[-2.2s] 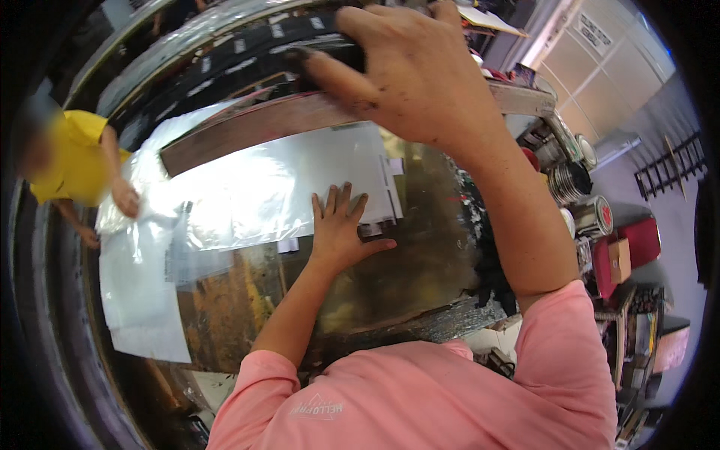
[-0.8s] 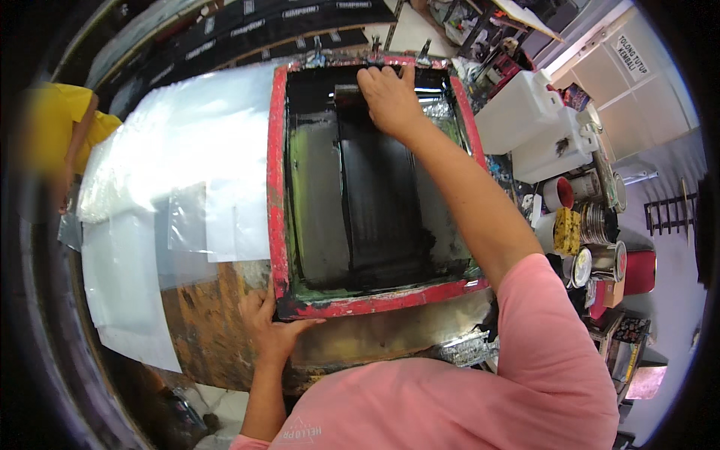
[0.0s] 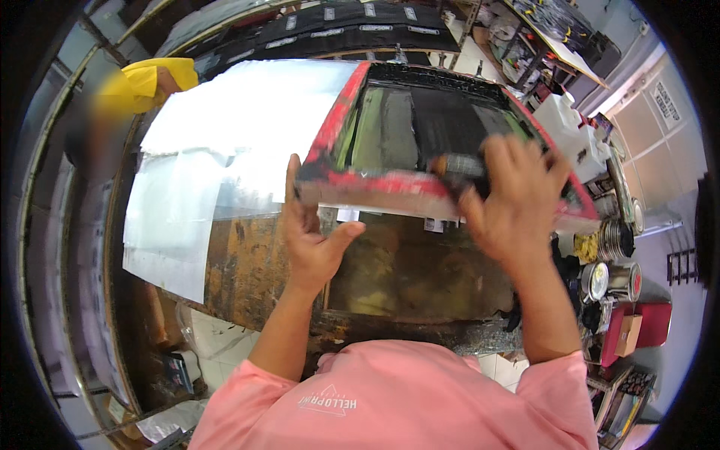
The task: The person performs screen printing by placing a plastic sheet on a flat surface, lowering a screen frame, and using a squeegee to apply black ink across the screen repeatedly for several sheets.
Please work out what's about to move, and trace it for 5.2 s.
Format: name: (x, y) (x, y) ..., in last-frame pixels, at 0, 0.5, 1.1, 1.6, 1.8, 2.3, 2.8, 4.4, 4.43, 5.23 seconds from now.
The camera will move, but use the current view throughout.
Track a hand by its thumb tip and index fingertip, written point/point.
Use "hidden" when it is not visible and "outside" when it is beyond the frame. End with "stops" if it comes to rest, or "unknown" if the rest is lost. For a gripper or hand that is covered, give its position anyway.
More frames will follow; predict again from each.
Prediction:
red wooden screen printing frame: (433, 135) (389, 70) (462, 73) (438, 60) (454, 68) (434, 167) (426, 172) (429, 81) (423, 73) (456, 73)
ink-stained wooden squeegee: (478, 171) (501, 44) (484, 40) (476, 28) (463, 110) (436, 212) (430, 125) (498, 60) (495, 52) (491, 35)
clear plastic sheet: hidden (328, 150) (226, 125) (226, 125) (226, 125) hidden hidden hidden hidden hidden
clear plastic sheet: hidden hidden (354, 151) (408, 164) (411, 160) (220, 110) stops
clear plastic sheet: hidden hidden hidden hidden hidden hidden hidden (270, 182) (273, 179) (380, 168)
left hand: (366, 224)/(299, 158) (294, 186)/(266, 163) (398, 242)/(380, 183) (448, 262)/(435, 208) (447, 255)/(440, 203) (353, 262)/(320, 222) (356, 287)/(325, 239) (310, 248)/(279, 204) (325, 247)/(296, 199) (444, 259)/(428, 206)
right hand: (454, 184)/(487, 156) (527, 58)/(526, 16) (465, 42)/(494, 23) (475, 76)/(513, 72) (471, 47)/(510, 45) (452, 213)/(445, 194) (441, 127)/(434, 115) (506, 62)/(522, 30) (508, 53)/(521, 23) (469, 35)/(505, 30)

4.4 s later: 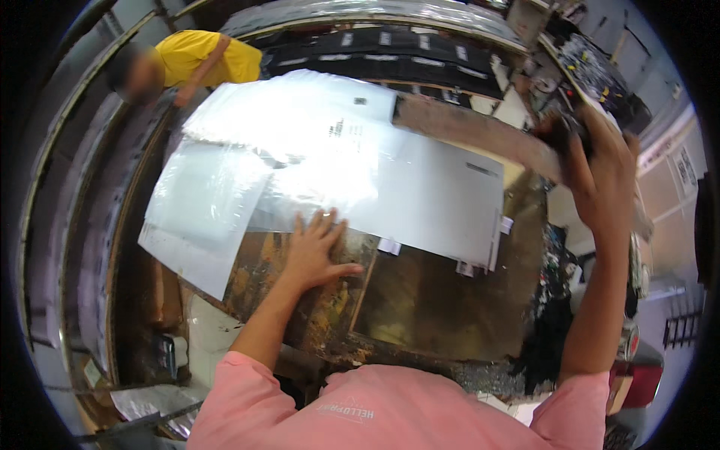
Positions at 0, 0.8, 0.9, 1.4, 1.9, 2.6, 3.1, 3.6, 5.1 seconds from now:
red wooden screen printing frame: (501, 137) (534, 149) (538, 143) (474, 207) (465, 210) (496, 158) (494, 134) (499, 142) (481, 208)
ink-stained wooden squeegee: (562, 133) (566, 123) (564, 118) (489, 175) (474, 200) (544, 167) (564, 139) (558, 144) (493, 228)
clear plastic sheet: (321, 193) (426, 206) (434, 199) (381, 183) (381, 183) (418, 218) (348, 192) (286, 140) hidden
clear plastic sheet: hidden hidden hidden hidden hidden hidden hidden (314, 196) (363, 183)
left hand: (361, 269)/(341, 218) (469, 300)/(465, 250) (469, 290)/(462, 240) (395, 300)/(370, 246) (392, 307)/(369, 255) (412, 256)/(367, 208) (309, 183)/(281, 160) (349, 270)/(318, 223) (404, 278)/(380, 225)
right hand: (573, 138)/(587, 111) (553, 122)/(575, 117) (550, 116)/(572, 111) (493, 194)/(494, 165) (482, 212)/(481, 191) (540, 184)/(563, 159) (579, 141)/(588, 112) (554, 151)/(575, 131) (498, 247)/(505, 215)

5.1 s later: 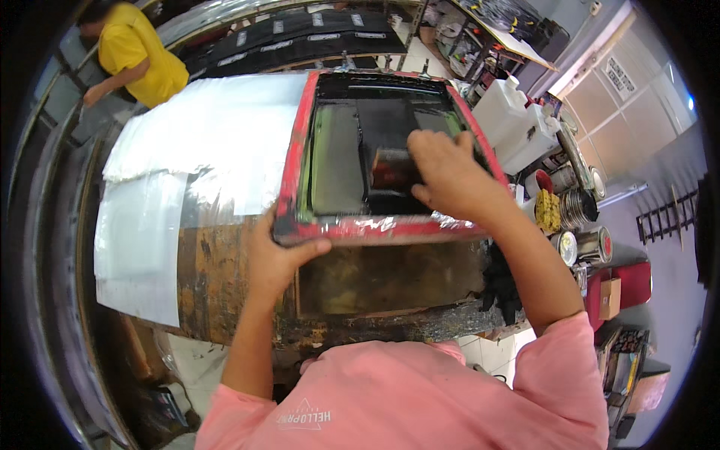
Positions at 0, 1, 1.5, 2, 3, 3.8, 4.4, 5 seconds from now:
red wooden screen printing frame: (385, 152) (382, 145) (356, 62) (371, 65) (410, 76) (385, 170) (385, 156) (365, 75)
ink-stained wooden squeegee: (405, 169) (403, 202) (437, 27) (434, 30) (426, 39) (381, 101) (391, 213) (446, 50)
clear plastic sheet: (268, 169) (268, 169) (337, 165) (271, 144) (271, 144) hidden hidden hidden
clear plastic sheet: hidden hidden (216, 192) (212, 202) (342, 175) (280, 167) (280, 167) (337, 165)
left hand: (326, 244)/(290, 199) (331, 250)/(280, 209) (340, 201)/(289, 166) (229, 208)/(195, 185) (400, 248)/(380, 204) (330, 284)/(294, 242) (328, 265)/(292, 224) (324, 183)/(275, 155)
right hand: (417, 187)/(413, 152) (422, 209)/(416, 181) (455, 32)/(451, 5) unknown

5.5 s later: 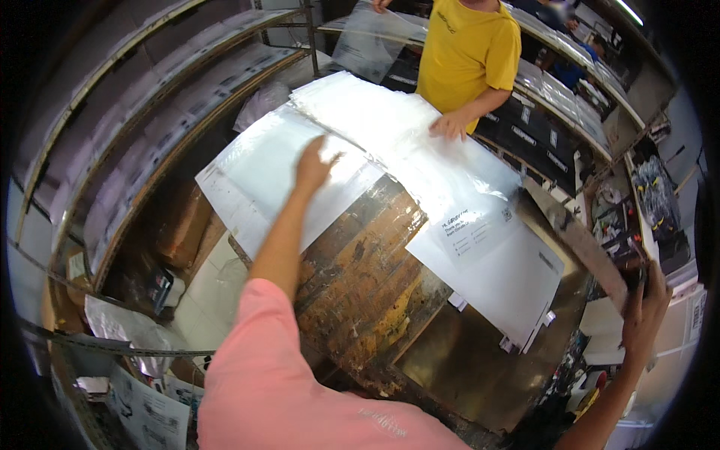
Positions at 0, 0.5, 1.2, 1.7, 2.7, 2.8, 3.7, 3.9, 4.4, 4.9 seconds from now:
red wooden screen printing frame: (579, 242) (575, 238) (575, 253) (592, 247) (584, 248) (596, 244) (617, 273) (615, 263) (549, 307) (558, 310)
ink-stained wooden squeegee: (636, 276) (639, 295) (633, 295) (639, 249) (635, 262) (642, 258) hidden hidden (537, 326) (553, 347)
stack of clear plastic sheets: (287, 169) (296, 171) (308, 176) (262, 90) (418, 211) stops
clear plastic sheet: hidden hidden hidden hidden hidden (442, 218) (510, 283) (511, 277) hidden hidden
left hand: (343, 157)/(327, 136) (246, 163)/(228, 147) (253, 153)/(245, 140) (225, 67)/(227, 36) (404, 233)/(398, 187) (430, 291)/(435, 240) (493, 359)/(510, 312) (502, 349)/(514, 303) (467, 335)/(466, 286) (479, 335)/(465, 269)
right hand: (642, 282)/(653, 261) (645, 294)/(655, 276) (637, 297)/(648, 279) (635, 264)/(650, 247) (646, 270)/(658, 253) (649, 266)/(658, 250) (631, 279)/(633, 290) (644, 253)/(641, 277) (544, 336)/(553, 312) (551, 353)/(572, 339)

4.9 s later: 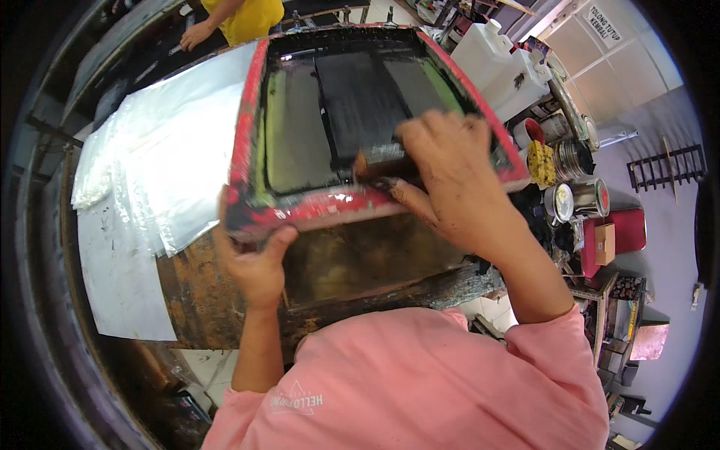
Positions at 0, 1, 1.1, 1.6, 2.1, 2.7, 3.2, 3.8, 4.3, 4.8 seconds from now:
red wooden screen printing frame: (354, 118) (365, 42) (366, 42) (358, 132) (356, 136) (357, 72) outside (331, 25) (354, 14) (374, 22)
ink-stained wooden squeegee: (391, 161) (381, 10) outside (372, 192) (347, 65) (387, 45) outside outside outside outside
clear plastic sheet: hidden (318, 135) (320, 130) (320, 130) (320, 130) (320, 130) (271, 138) outside stops
clear plastic sheet: hidden hidden hidden hidden hidden hidden hidden (200, 170) (213, 148) (327, 120)
left hand: (293, 229)/(224, 190) (385, 220)/(356, 165) (360, 204)/(323, 153) (307, 253)/(261, 221) (313, 273)/(262, 230) (254, 185)/(208, 161) (222, 171)/(190, 161) (273, 173)/(252, 160) (234, 156)/(229, 146) (388, 208)/(357, 156)
right hand: (402, 167)/(406, 132) (386, 2)/outside (378, 8)/outside (392, 194)/(382, 175) (357, 71)/(349, 59) (395, 57)/(418, 25) outside outside outside outside

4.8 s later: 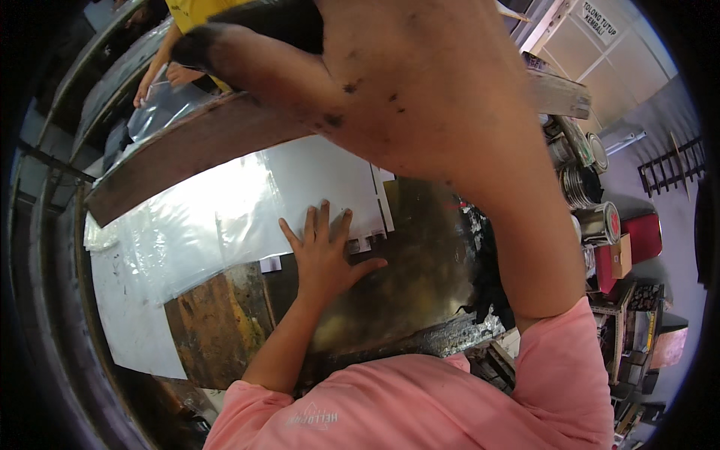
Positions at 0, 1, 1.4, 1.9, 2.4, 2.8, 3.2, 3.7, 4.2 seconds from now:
red wooden screen printing frame: (292, 118) (344, 181) (342, 189) (338, 181) (229, 136) (207, 136) (254, 121) (269, 106) (183, 106)
ink-stained wooden squeegee: (276, 28) (337, 105) (323, 114) (343, 233) (263, 67) (250, 46) (282, 49) (257, 35) hidden
clear plastic sheet: (298, 193) hidden hidden hidden (270, 215) (203, 231) (154, 228) (154, 228) hidden
clear plastic sheet: hidden hidden hidden hidden hidden hidden (224, 208) (288, 187) (303, 187)
left hand: (380, 262)/(345, 211) (308, 313)/(257, 273) (306, 323)/(264, 292) (297, 303)/(255, 273) (296, 252)/(241, 223) (174, 252)/(149, 244) (260, 225)/(251, 224) (365, 263)/(326, 212) (389, 269)/(360, 220)
right hand: (272, 48)/(355, 30) (348, 116)/(334, 94) (336, 116)/(325, 109) (345, 245)/(347, 226) (274, 68)/(297, 3) (260, 64)/(327, 16) (266, 60)/(303, 4) (227, 54)/(323, 35) (276, 73)/(338, 25)

